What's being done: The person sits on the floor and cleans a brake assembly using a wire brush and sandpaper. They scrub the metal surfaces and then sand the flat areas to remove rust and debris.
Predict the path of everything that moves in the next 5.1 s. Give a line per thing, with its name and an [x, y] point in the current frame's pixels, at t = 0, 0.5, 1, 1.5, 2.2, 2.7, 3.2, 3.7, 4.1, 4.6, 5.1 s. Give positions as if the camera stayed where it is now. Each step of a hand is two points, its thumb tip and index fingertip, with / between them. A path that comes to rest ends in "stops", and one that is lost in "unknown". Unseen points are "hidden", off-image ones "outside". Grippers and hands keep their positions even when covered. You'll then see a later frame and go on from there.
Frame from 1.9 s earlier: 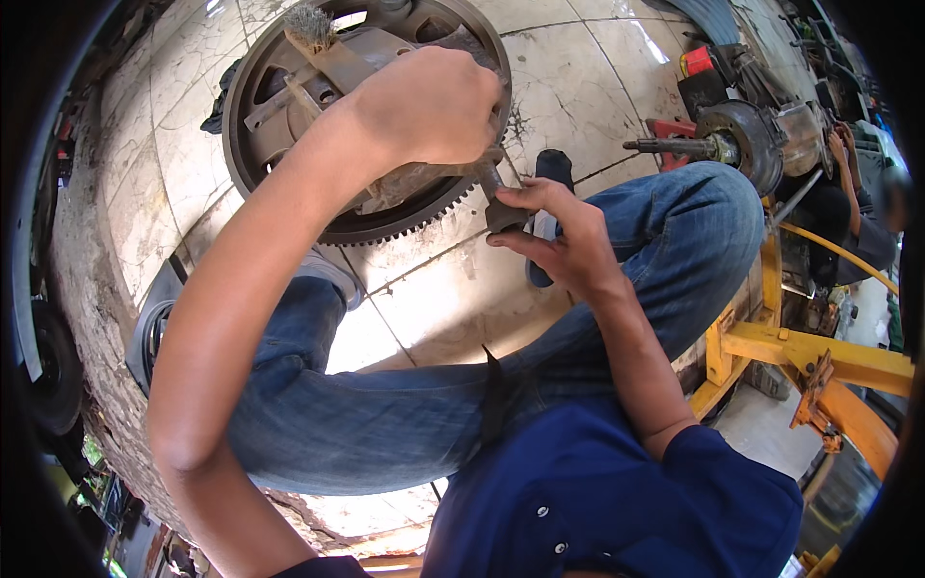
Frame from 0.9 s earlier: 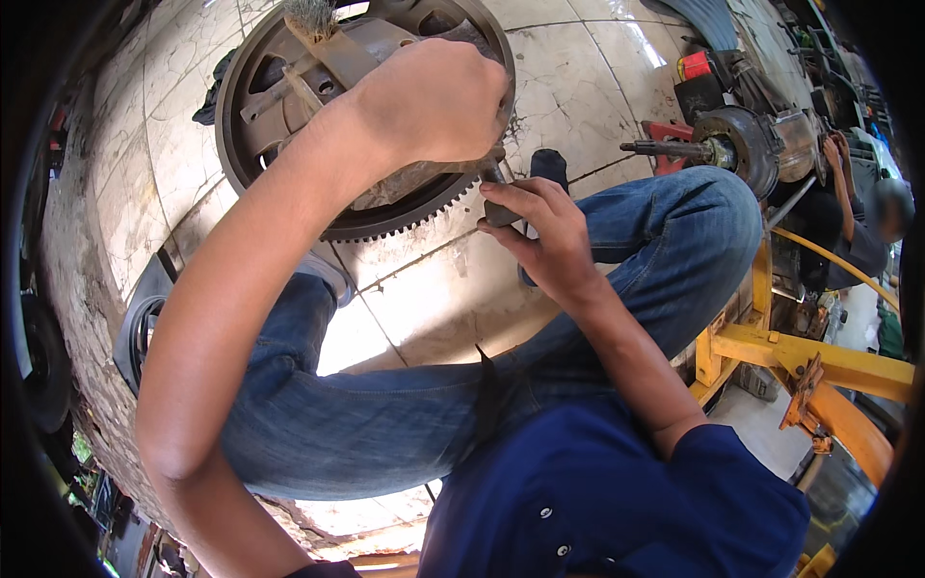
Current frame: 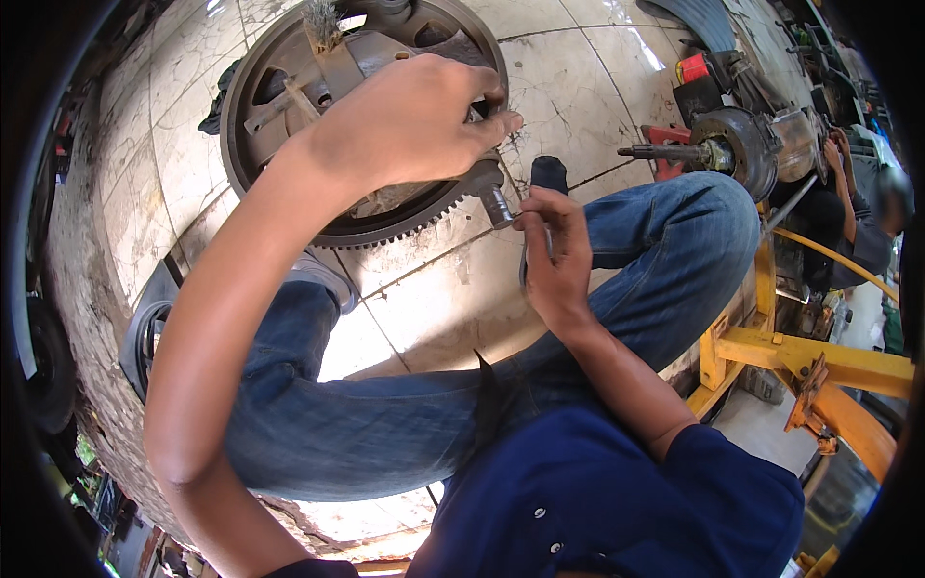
dark rubber bushing: [536, 224] [526, 230] [504, 248] [500, 243] [497, 241] [500, 237] [497, 230] [498, 225] [507, 215] [509, 212] [502, 208]
left hand: [491, 117]/[487, 95] [541, 254]/[555, 166] [506, 264]/[449, 210] [489, 262]/[468, 219] [491, 258]/[469, 221] [493, 256]/[472, 219] [481, 251]/[462, 208] [487, 242]/[465, 188] [508, 231]/[476, 178] [515, 231]/[483, 175] [502, 228]/[480, 181]
right hand: [520, 222]/[534, 191] [506, 247]/[537, 207] [510, 264]/[515, 227] [505, 260]/[505, 217] [503, 252]/[500, 210] [499, 247]/[501, 207] [500, 239]/[501, 197] [501, 235]/[495, 190] [513, 217]/[501, 184] [519, 206]/[502, 181] [505, 222]/[500, 179]

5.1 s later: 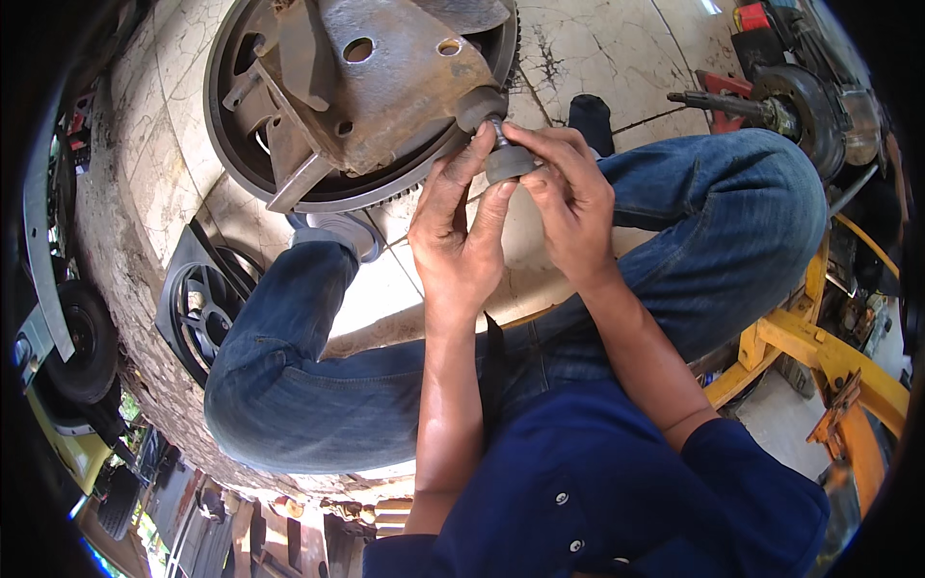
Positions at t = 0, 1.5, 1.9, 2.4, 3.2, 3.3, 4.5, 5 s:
dark rubber bushing: hidden hidden hidden hidden outside outside [276, 7] [239, 83]
left hand: [511, 186]/[482, 131] [506, 182]/[423, 120] [500, 177]/[414, 116] [494, 183]/[423, 119] [500, 190]/[403, 135] [501, 223]/[415, 161] [218, 32]/[248, 11] [219, 100]/[222, 79]
right hand: [514, 179]/[506, 129] [492, 194]/[491, 77] [495, 191]/[489, 76] [503, 190]/[491, 80] [499, 190]/[493, 86] [507, 205]/[503, 92] [246, 62]/[177, 17] outside

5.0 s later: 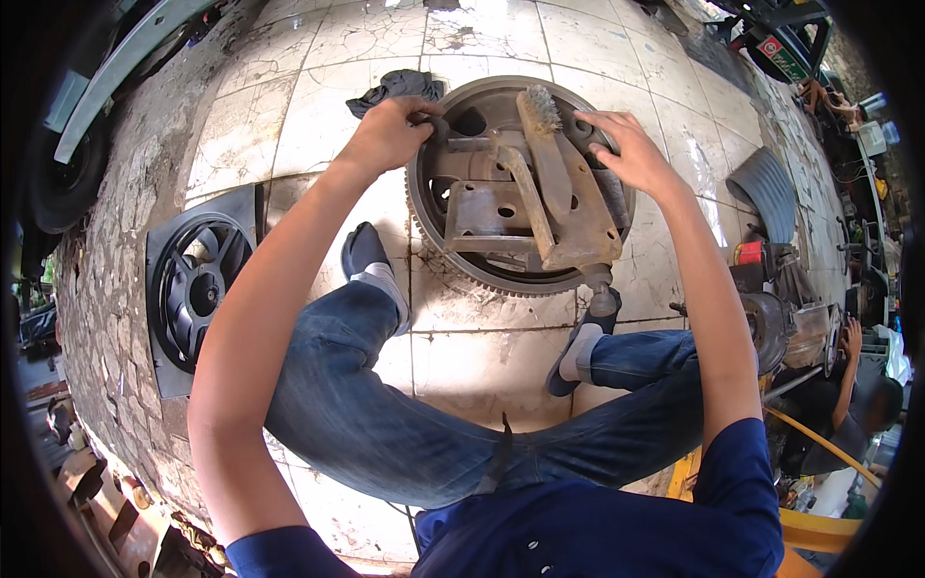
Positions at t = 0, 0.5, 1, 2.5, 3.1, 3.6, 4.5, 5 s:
wooden-handled wire brush: [546, 152] [546, 152] [546, 152] [549, 158] [549, 156] [552, 154] [550, 125] [591, 148]
dark rubber bushing: [431, 127] [441, 146] [442, 145] [421, 139] [431, 142] [464, 142] [471, 123] [451, 142]
left hand: [430, 129]/[436, 115] [428, 146]/[436, 136] [436, 145]/[436, 134] [430, 152]/[419, 122] [452, 161]/[436, 128] [462, 157]/[461, 124] [473, 126]/[474, 103] [463, 124]/[458, 116]
right hand: [598, 149]/[581, 114] [586, 145]/[580, 114] [584, 128]/[594, 110] [552, 141]/[543, 117] [544, 146]/[536, 129] [541, 151]/[533, 130] [576, 176]/[558, 119] [614, 191]/[609, 159]

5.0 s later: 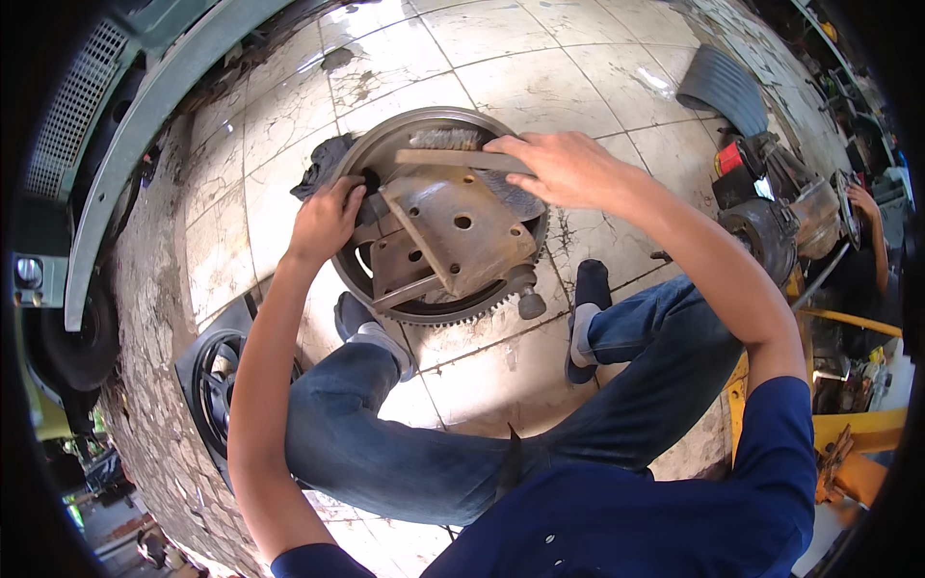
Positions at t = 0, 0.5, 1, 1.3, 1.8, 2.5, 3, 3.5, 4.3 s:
wooden-handled wire brush: [465, 158] [477, 217] [477, 165] [460, 184] [468, 159] [468, 166] [468, 165] [460, 175] [438, 186]
right hand: [512, 183]/[498, 153] [494, 212]/[501, 182] [503, 178]/[513, 156] [497, 201]/[508, 163] [478, 182]/[473, 154] [499, 179]/[491, 150] [500, 179]/[491, 155] [498, 192]/[491, 160] [489, 200]/[459, 160]

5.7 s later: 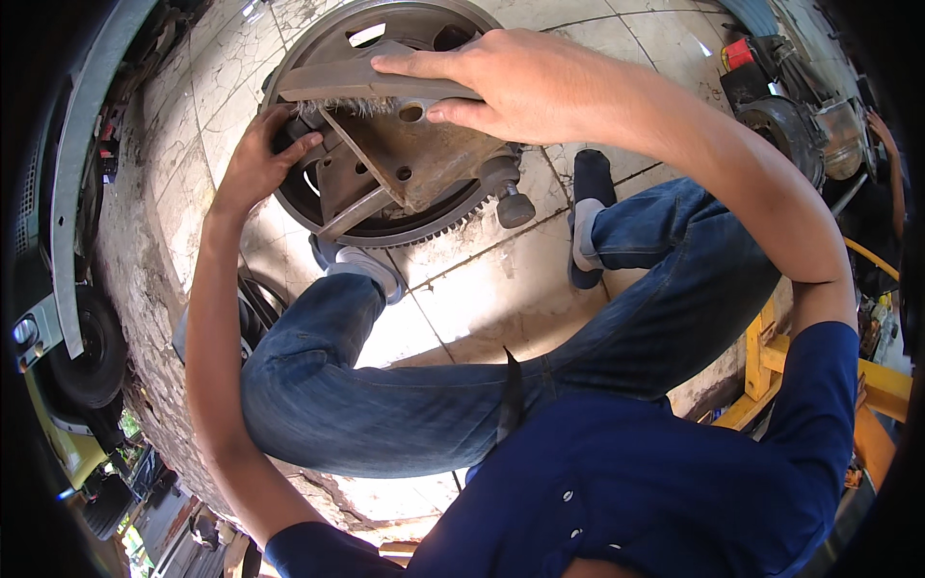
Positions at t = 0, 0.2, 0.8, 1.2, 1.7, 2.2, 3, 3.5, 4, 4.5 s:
wooden-handled wire brush: [379, 87] [426, 33] [377, 84] [382, 78] [401, 59] [378, 81] [406, 56] outside [407, 42] [436, 73]
left hand: [314, 134]/[294, 110] [313, 140]/[292, 113] [298, 154]/[282, 113] [292, 152]/[288, 117] [293, 145]/[279, 121] [292, 150]/[277, 131] [308, 145]/[287, 122] [309, 144]/[289, 122] [306, 147]/[286, 125] [301, 154]/[285, 130]
right hand: [432, 96]/[382, 51] [449, 67]/[421, 24] [427, 101]/[395, 53] [423, 86]/[388, 44] [448, 69]/[407, 22] [438, 86]/[399, 41] [454, 67]/[460, 23] outside [451, 35]/[456, 42] [447, 109]/[420, 68]

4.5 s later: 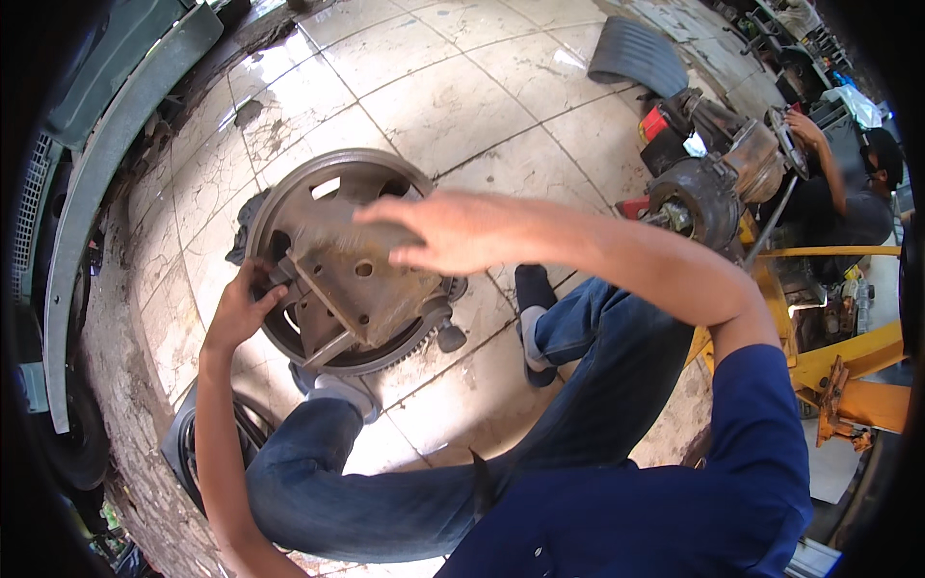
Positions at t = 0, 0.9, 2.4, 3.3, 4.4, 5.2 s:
wooden-handled wire brush: [383, 231] [356, 225] [351, 207] [339, 241] [342, 225] [343, 215]
left hand: [282, 291]/[267, 269] [294, 294]/[277, 263] [294, 275]/[273, 248] [293, 279]/[268, 251] [290, 284]/[263, 255] [281, 275]/[262, 258]
right hand: [394, 263]/[372, 225] [391, 260]/[355, 217] [361, 230]/[339, 199] [380, 253]/[349, 220] [389, 255]/[334, 243] [385, 255]/[340, 234]

